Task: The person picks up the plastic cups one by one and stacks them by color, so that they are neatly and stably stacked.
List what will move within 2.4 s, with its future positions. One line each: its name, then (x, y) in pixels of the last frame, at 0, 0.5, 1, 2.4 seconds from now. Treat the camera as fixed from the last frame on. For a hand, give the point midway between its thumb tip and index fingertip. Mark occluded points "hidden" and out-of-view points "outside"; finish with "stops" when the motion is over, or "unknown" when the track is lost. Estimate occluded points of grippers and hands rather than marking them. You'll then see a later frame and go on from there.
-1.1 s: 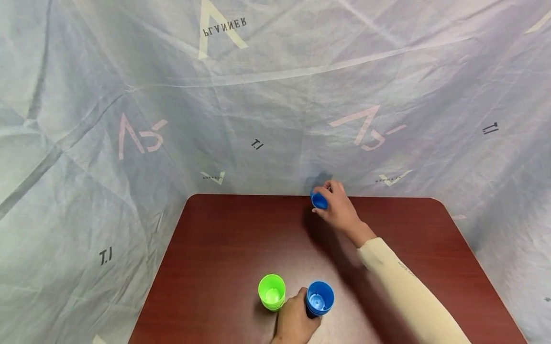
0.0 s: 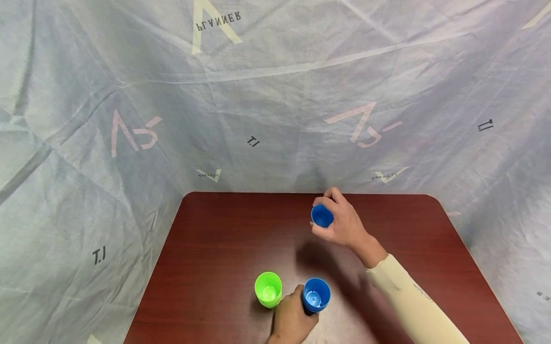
blue plastic cup: (323, 217) (323, 230) (320, 250) (322, 286)
right hand: (314, 215) (313, 228) (310, 249) (312, 285)

